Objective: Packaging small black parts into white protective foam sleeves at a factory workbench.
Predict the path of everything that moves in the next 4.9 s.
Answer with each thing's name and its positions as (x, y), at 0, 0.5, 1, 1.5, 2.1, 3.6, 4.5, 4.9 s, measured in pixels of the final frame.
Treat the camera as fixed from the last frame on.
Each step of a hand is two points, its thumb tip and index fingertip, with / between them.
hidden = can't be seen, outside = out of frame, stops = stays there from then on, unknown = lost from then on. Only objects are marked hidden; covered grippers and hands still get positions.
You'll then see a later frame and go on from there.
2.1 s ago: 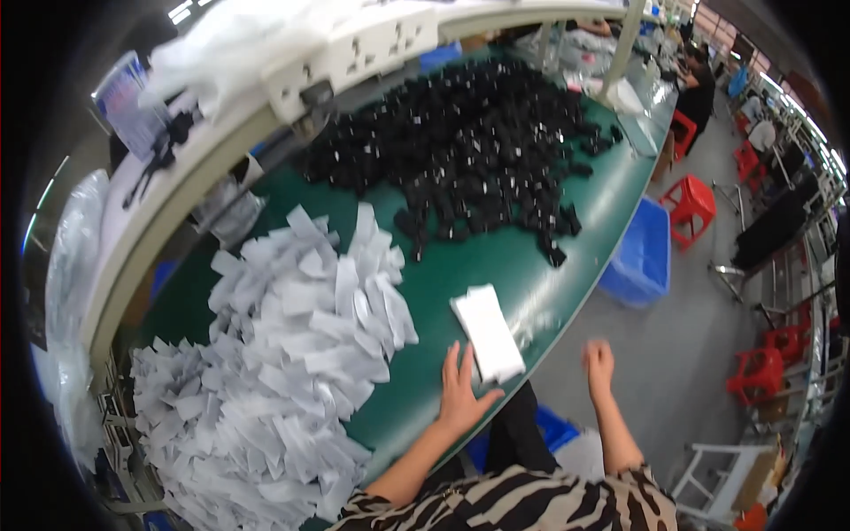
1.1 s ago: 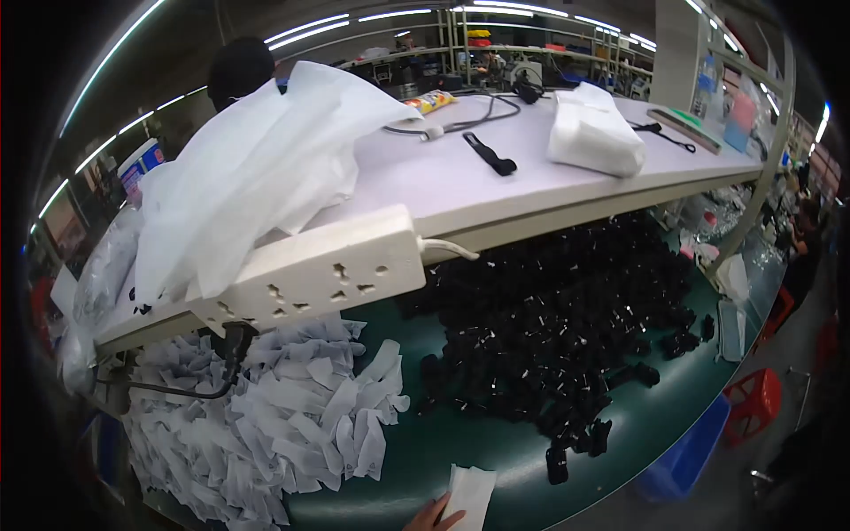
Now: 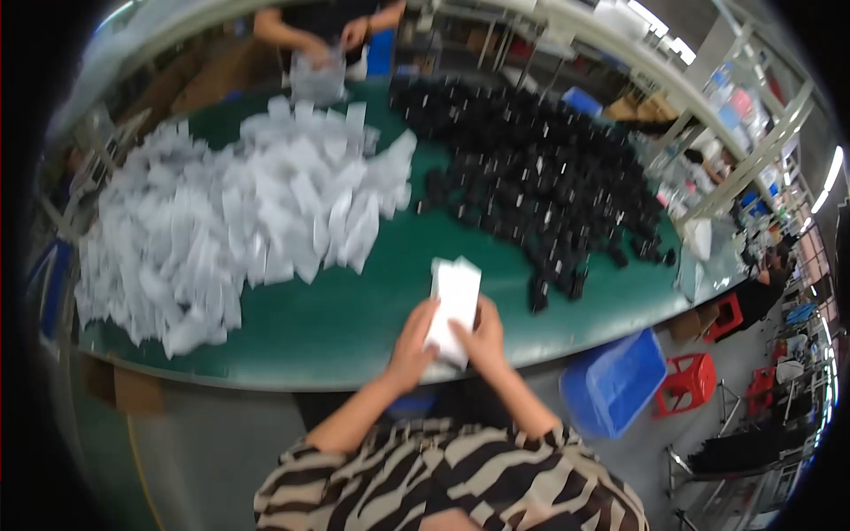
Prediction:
stack of white sleeves: (453, 308) (438, 352) (448, 358) (427, 365) (421, 301) (433, 313) (444, 316) (445, 317)
white plastic wrapper: (453, 308) (438, 353) (449, 358) (428, 366) (421, 301) (444, 310) (460, 314) (453, 314)
left hand: (444, 343)/(436, 301) (452, 373)/(452, 335) (449, 391)/(422, 310) (428, 390)/(432, 339) (415, 331)/(417, 293) (428, 319)/(421, 318) (436, 304)/(422, 277) (458, 331)/(423, 289)
right hand: (450, 322)/(469, 298) (455, 364)/(452, 344) (464, 375)/(471, 367) (428, 386)/(435, 368) (422, 336)/(432, 320) (443, 328)/(450, 323) (478, 318)/(475, 314) (449, 313)/(444, 290)

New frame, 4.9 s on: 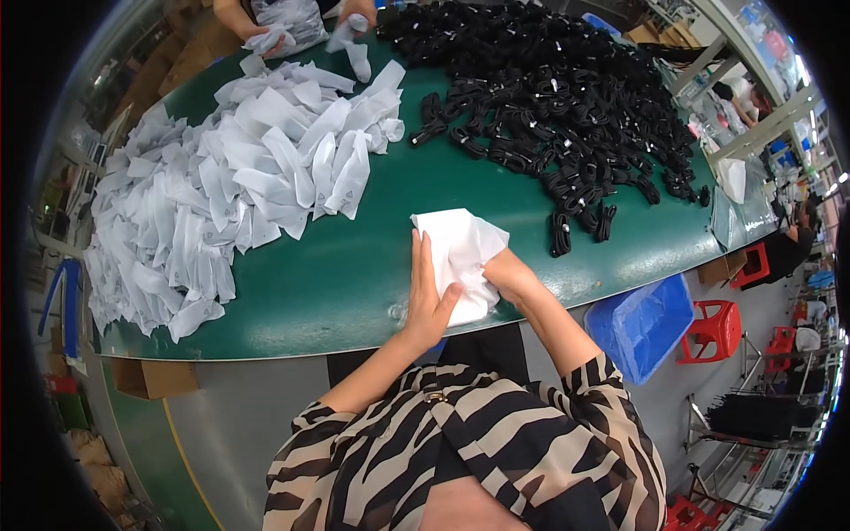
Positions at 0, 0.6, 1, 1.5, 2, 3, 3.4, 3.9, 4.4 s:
stack of white sleeves: (450, 265) (449, 270) (540, 221) (372, 286) (400, 280) (430, 248) (395, 284) stops
white plastic wrapper: (460, 262) (453, 270) (432, 264) (426, 244) (459, 248) (669, 237) stops
coiled black cable: (559, 234) (559, 234) (559, 234) (559, 234) (559, 234) (559, 234) (559, 234) (562, 226) (461, 271)
left hand: (464, 283)/(423, 234) (412, 249)/(419, 233) (387, 242)/(368, 218) (356, 280)/(357, 260) (377, 274)/(387, 258) (403, 246)/(404, 228) (360, 293)/(338, 275) (436, 286)/(435, 276) (424, 278)/(421, 277)
right hand: (456, 259)/(452, 231) (471, 247)/(460, 235) (559, 222)/(548, 208) (437, 251)/(460, 229) (470, 264)/(468, 256) (460, 267)/(459, 245) (431, 277)/(437, 245) (554, 226)/(570, 216) (463, 277)/(461, 255)

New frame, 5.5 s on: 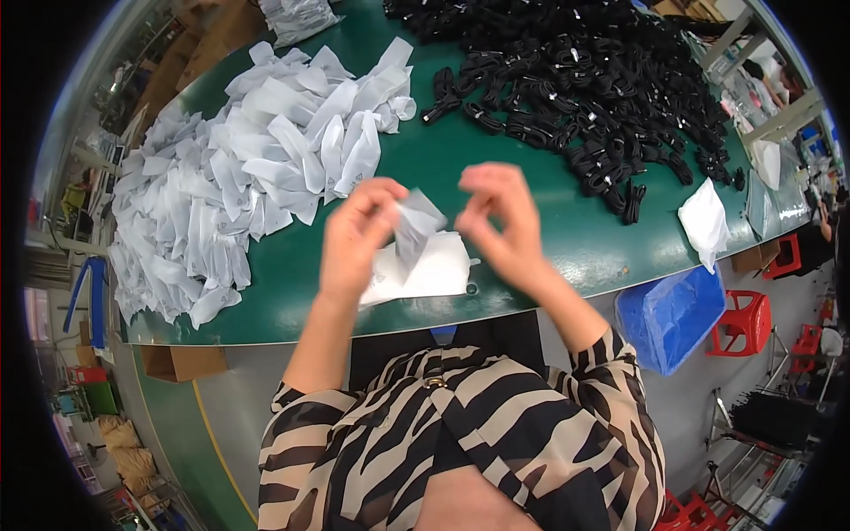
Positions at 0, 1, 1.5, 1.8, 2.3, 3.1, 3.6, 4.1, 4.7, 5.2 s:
coiled black cable: (485, 119) (487, 261) (480, 279) (456, 244) hidden hidden hidden hidden hidden hidden
coiled black cable: hidden (521, 127) (521, 127) (521, 127) (525, 129) (497, 255) (493, 258) (469, 279) (458, 263) (448, 252)
translucent white sleeve: (414, 228) (365, 151) (365, 151) (365, 151) hidden hidden hidden hidden hidden hidden
translucent white sleeve: hidden (402, 270) (404, 260) (405, 256) (333, 144) (333, 144) (333, 144) (333, 144) hidden hidden
translucent white sleeve: hidden hidden hidden hidden hidden hidden (399, 274) (401, 279) (403, 246) (418, 257)
left hand: (392, 211)/(393, 209) (440, 265)/(436, 263) (446, 271)/(446, 268) (435, 243)/(428, 239) (360, 169)/(350, 148) (438, 272)/(434, 269) (431, 271)/(428, 270) (434, 270)/(430, 269) (435, 256)/(432, 253) (431, 241)/(425, 239)
right hand: (460, 216)/(468, 187) (503, 272)/(502, 251) (484, 279)/(474, 269) (466, 255)/(468, 227) (530, 141)/(535, 124) (517, 246)/(498, 250) (491, 270)/(490, 251) (475, 290)/(471, 263) (456, 280)/(465, 254) (451, 277)/(459, 260)

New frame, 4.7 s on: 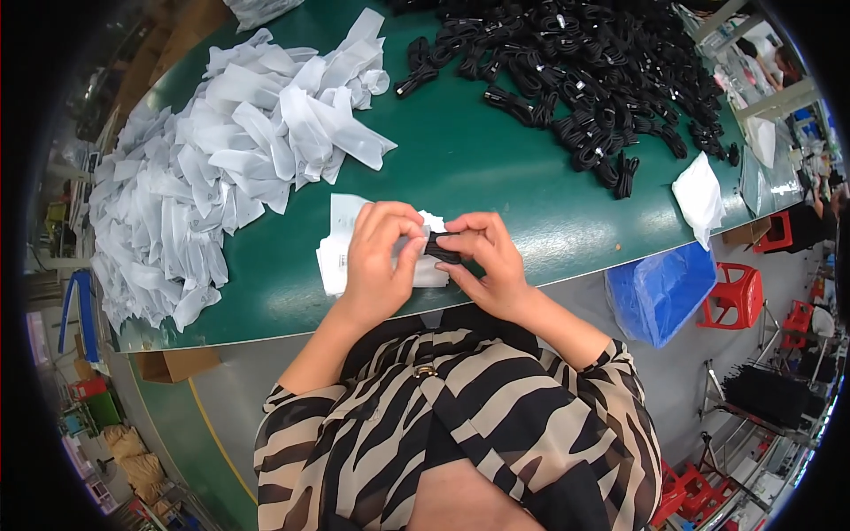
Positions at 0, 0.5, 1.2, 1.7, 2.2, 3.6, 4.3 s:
coiled black cable: (505, 102) (505, 102) (507, 99) (479, 192) (469, 262) hidden hidden
coiled black cable: (416, 81) (416, 81) (416, 81) (416, 81) (416, 81) (488, 214) (464, 256)
translucent white sleeve: (382, 232) (398, 244) (311, 104) (311, 104) (311, 104) hidden hidden
translucent white sleeve: hidden hidden hidden (385, 254) (390, 246) (310, 111) (310, 111)
left hand: (417, 240)/(414, 237) (412, 226)/(405, 224) (273, 97)/(271, 89) (431, 259)/(426, 254) (431, 256)/(429, 253) (437, 258)/(432, 250) (427, 248)/(422, 246)
right hand: (441, 264)/(449, 237) (435, 262)/(443, 244) (516, 111)/(525, 95) (485, 211)/(498, 189) (473, 271)/(476, 250) (490, 217)/(486, 212) (475, 268)/(471, 237)

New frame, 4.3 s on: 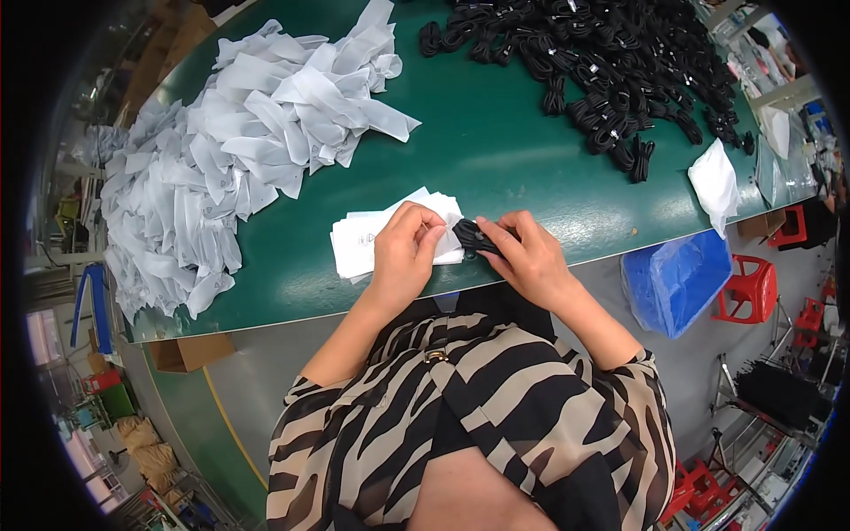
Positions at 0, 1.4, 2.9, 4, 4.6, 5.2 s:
coiled black cable: (432, 38) (456, 86) (403, 158) hidden hidden hidden
coiled black cable: (554, 94) (554, 94) (554, 94) (507, 180) (480, 240) (461, 225)
translucent white sleeve: (402, 234) (290, 103) (290, 103) hidden hidden hidden
translucent white sleeve: hidden (396, 235) (393, 189) (328, 99) stops
translucent white sleeve: hidden hidden hidden (397, 237) (399, 231) (415, 233)
left hand: (440, 231)/(436, 228) (449, 246)/(447, 234) (369, 163)/(375, 161) (446, 237)/(442, 230) (439, 232)/(437, 229) (430, 220)/(425, 215)
right hand: (489, 250)/(485, 219) (461, 96)/(469, 77) (486, 160)/(500, 132) (512, 189)/(512, 164) (502, 250)/(472, 233) (458, 242)/(462, 222)

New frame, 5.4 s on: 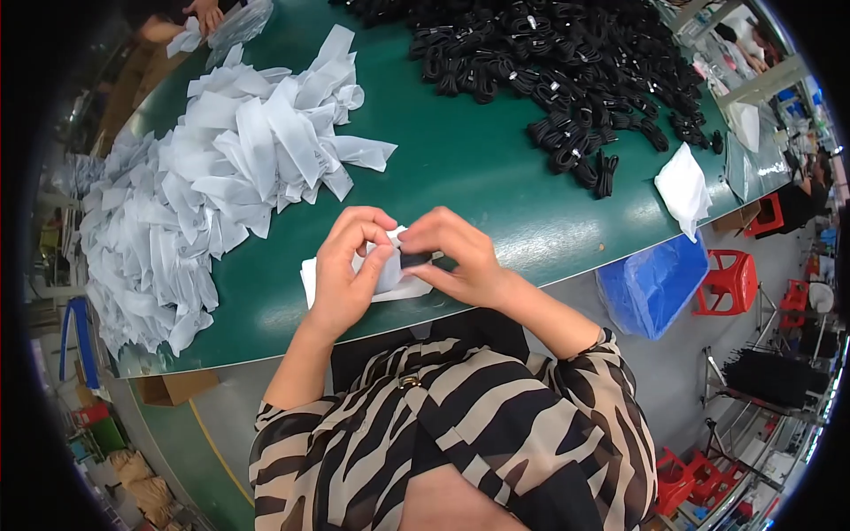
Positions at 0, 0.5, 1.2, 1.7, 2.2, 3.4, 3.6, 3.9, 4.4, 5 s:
coiled black cable: (394, 263) (305, 155) hidden hidden hidden hidden hidden hidden hidden hidden
coiled black cable: (545, 134) (520, 147) (483, 168) (452, 246) (428, 271) (266, 164) hidden hidden hidden hidden
coiled black cable: hidden hidden (576, 184) (576, 184) (576, 184) (576, 161) (576, 158) (560, 155) (450, 241) (440, 283)
translucent white sleeve: (380, 267) (319, 166) (311, 144) (311, 144) (311, 144) hidden hidden hidden hidden hidden
translucent white sleeve: hidden hidden (364, 275) (361, 275) (361, 276) (280, 174) (285, 142) stops
left hand: (383, 245)/(379, 243) (259, 151)/(274, 143) (414, 271)/(409, 267) (397, 261)/(394, 258) (396, 260)/(393, 260) (215, 148)/(225, 137) (303, 193)/(298, 173) (411, 271)/(406, 256) (403, 271)/(397, 267) (413, 282)/(411, 279)
right hand: (408, 277)/(409, 254) (511, 141)/(507, 129) (485, 179)/(498, 159) (455, 256)/(458, 231) (441, 282)/(431, 262) (528, 150)/(531, 130) (560, 147)/(576, 145) (554, 171)/(575, 155) (451, 259)/(454, 227) (443, 288)/(437, 273)

